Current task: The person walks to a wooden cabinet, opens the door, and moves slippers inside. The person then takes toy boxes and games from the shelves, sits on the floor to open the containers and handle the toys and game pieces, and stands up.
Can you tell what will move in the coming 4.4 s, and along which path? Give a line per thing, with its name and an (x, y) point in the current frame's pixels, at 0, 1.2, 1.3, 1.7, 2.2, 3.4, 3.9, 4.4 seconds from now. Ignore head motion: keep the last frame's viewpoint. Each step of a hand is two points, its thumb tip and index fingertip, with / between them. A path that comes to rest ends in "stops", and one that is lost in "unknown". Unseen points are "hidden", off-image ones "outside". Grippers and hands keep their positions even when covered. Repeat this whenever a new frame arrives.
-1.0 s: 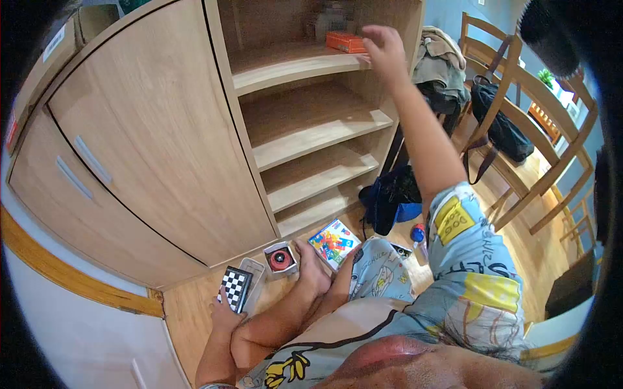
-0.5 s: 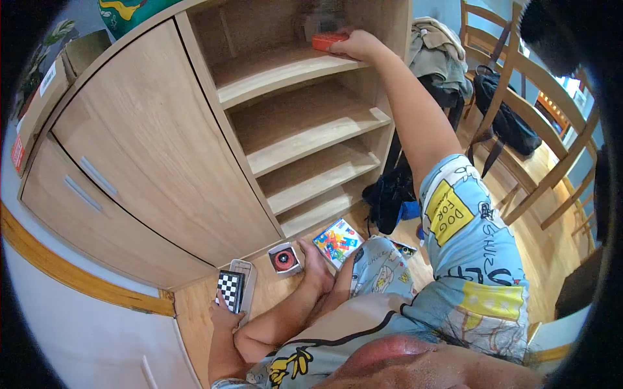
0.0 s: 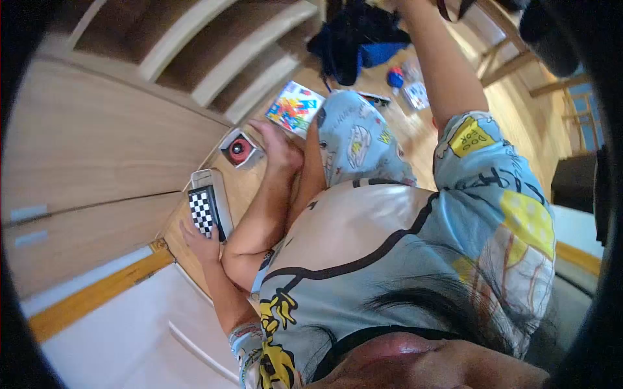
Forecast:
left hand: (214, 225)/(188, 213) (425, 31)/(438, 25) (443, 25)/(460, 19) (487, 9)/(503, 5) (487, 13)/(502, 5) (578, 148)/(574, 142) (566, 165)/(565, 166) (585, 155)/(582, 163)
right hand: (341, 5)/outside (455, 141)/(481, 136) stops

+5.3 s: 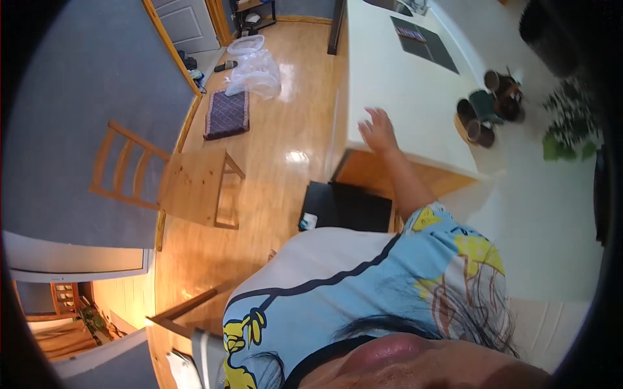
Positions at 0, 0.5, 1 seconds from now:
left hand: (257, 275)/(257, 271) (243, 138)/(244, 136) (253, 82)/(254, 85)
right hand: (362, 124)/(368, 111) (355, 111)/(365, 98) (344, 33)/(352, 28)

